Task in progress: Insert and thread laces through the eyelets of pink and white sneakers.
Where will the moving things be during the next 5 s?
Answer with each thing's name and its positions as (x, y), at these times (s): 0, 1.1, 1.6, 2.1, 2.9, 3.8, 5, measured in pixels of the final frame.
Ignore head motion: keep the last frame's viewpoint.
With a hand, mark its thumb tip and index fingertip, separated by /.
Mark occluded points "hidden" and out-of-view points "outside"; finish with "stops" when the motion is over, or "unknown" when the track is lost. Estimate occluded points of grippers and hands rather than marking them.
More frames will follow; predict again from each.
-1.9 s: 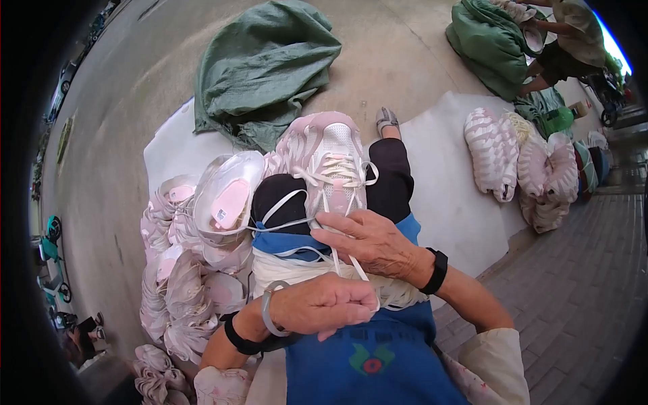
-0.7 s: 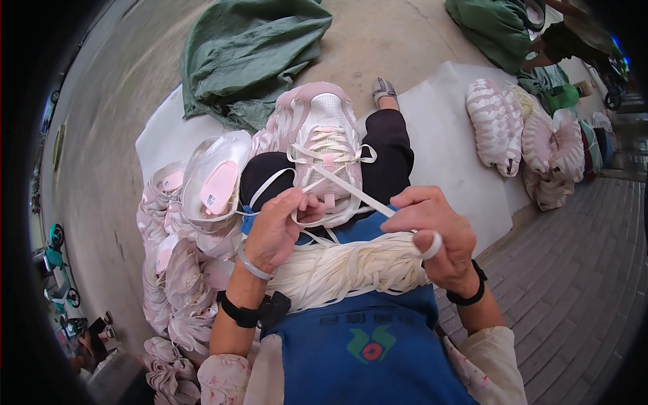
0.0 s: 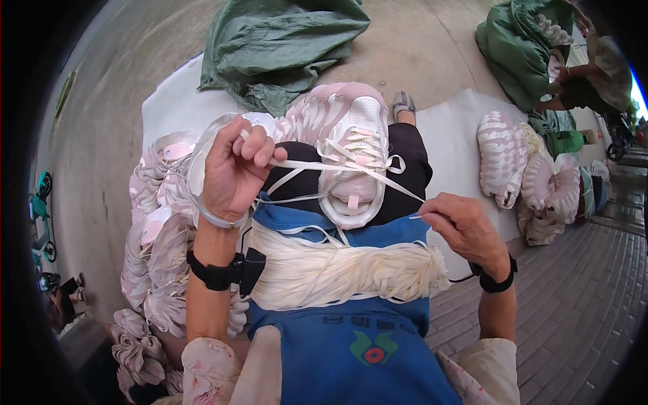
white shoelace: (354, 166) (355, 163) (354, 161) (354, 160) (355, 157) (352, 152) (356, 151)
left hand: (232, 118)/(230, 146) (313, 173)/(315, 166) (317, 172)/(316, 169) (319, 166)/(316, 162) (331, 170)/(330, 165) (330, 183)/(342, 171) (236, 185)/(235, 183)
right hand: (428, 217)/(428, 215) (396, 183)/(397, 180) (396, 182)/(398, 186) (388, 179)/(390, 178) (385, 186)/(390, 176) (372, 196)/(372, 183) (377, 132)/(389, 128)

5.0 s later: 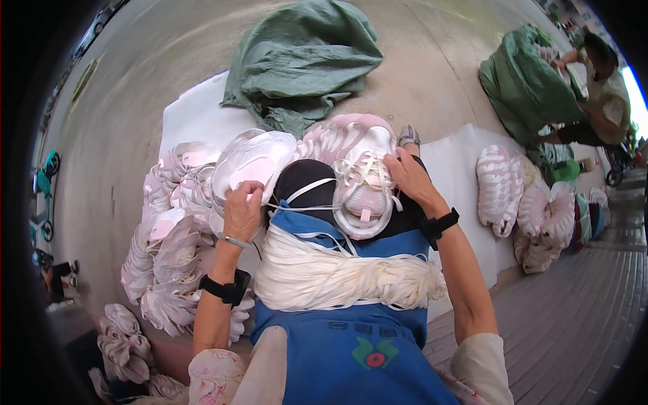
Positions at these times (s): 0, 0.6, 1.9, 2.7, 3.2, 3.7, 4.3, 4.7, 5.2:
pink and white sneaker upper: (253, 169) (242, 183) (258, 164) (360, 175) (359, 178) (366, 179) stops
left hand: (259, 192)/(259, 191) (264, 216)/(261, 217) (281, 237)/(283, 220) (346, 192)/(338, 170) (339, 193)/(342, 177) (346, 198)/(352, 177) (409, 286)/(424, 254) stops
right hand: (388, 159)/(399, 157) (394, 176)/(406, 169) (311, 199)/(307, 186) (384, 202)/(391, 184) (383, 211)/(392, 192) (419, 210)/(424, 196) (433, 271)/(429, 265) (431, 274)/(431, 264) (442, 268)/(441, 264)

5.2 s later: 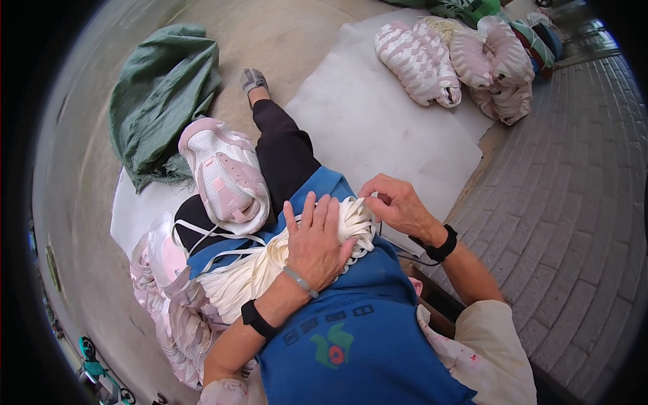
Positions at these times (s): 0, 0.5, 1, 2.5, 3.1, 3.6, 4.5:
white shoelace: (359, 200) (413, 170) (495, 167) (225, 222) (221, 237) (241, 227) (255, 222)
right hand: (369, 200)/(364, 197) (447, 137)/(444, 138) (584, 141)/(585, 143) (398, 136)/(406, 150) (271, 183)/(268, 179) (301, 163)/(287, 148) (255, 170)/(243, 163)

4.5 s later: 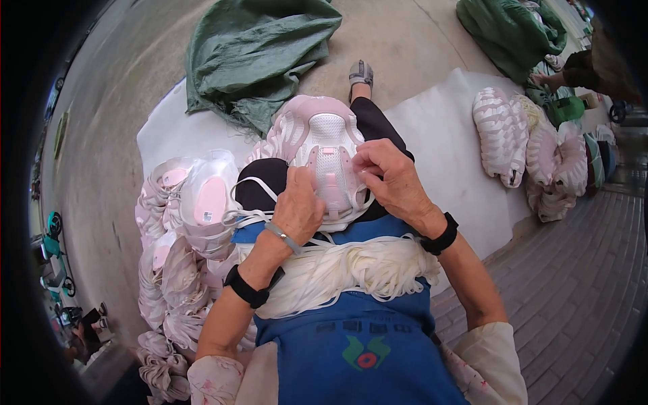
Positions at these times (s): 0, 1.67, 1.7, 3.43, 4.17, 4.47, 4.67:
white shoelace: (339, 220) (342, 148) (342, 148) (331, 147) stops
left hand: (312, 199)/(307, 184) (328, 153)/(324, 146) (329, 153)/(325, 147) (325, 149)/(321, 144) (317, 154)/(311, 147) (318, 155)/(313, 150) (319, 150)/(315, 144)
right hand: (367, 174)/(360, 162) (353, 150)/(351, 146) (351, 150)/(349, 146) (345, 153)/(347, 149) (341, 153)/(337, 145) (343, 157)/(337, 150) (345, 150)/(341, 140)

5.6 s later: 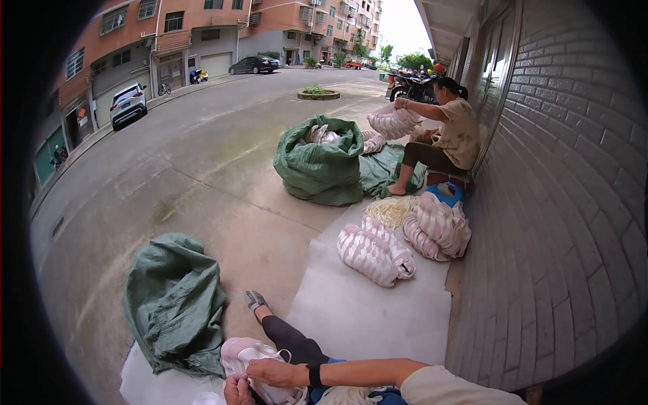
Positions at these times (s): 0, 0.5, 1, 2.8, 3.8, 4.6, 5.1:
pink and white sneaker upper: (261, 367) (258, 372) (261, 369) (272, 379) (261, 380) (261, 380) (265, 375)
white shoelace: (278, 357) (261, 393) hidden (260, 381) (257, 394) (253, 373) (259, 369)
right hand: (253, 381)/(250, 377) (252, 384)/(251, 381) (253, 377)/(250, 375) (282, 382)/(281, 375) (288, 363)/(286, 372) (276, 357)/(273, 352) (282, 367)/(285, 362)

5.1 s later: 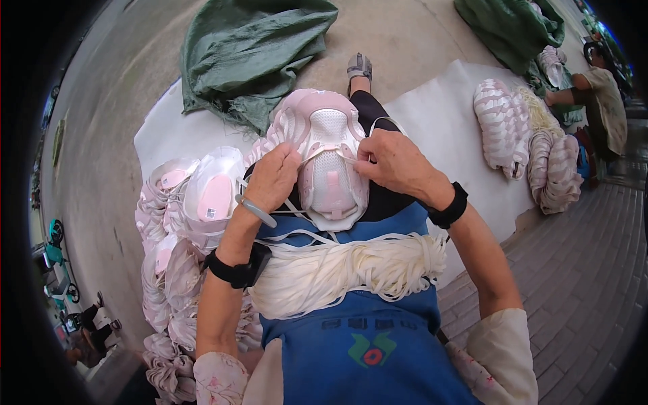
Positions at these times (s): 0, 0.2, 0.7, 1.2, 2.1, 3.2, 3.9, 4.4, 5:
white shoelace: (328, 148) (328, 147) (329, 148) (330, 149) (328, 147) (334, 145) (343, 151) (344, 157) (340, 155)
left hand: (296, 152)/(292, 164) (293, 147)/(290, 161) (299, 159)/(298, 170) (289, 161)/(288, 157) (303, 150)/(300, 152) (312, 143)/(308, 138) (339, 163)/(332, 150) (345, 170)/(334, 160) (336, 166)/(329, 161)
right hand: (361, 163)/(369, 160) (370, 149)/(375, 144) (357, 152)/(361, 148) (378, 152)/(373, 140) (357, 146)/(361, 148) (352, 177)/(362, 155) (363, 170)/(359, 156) (356, 177)/(358, 165) (351, 176)/(356, 165)

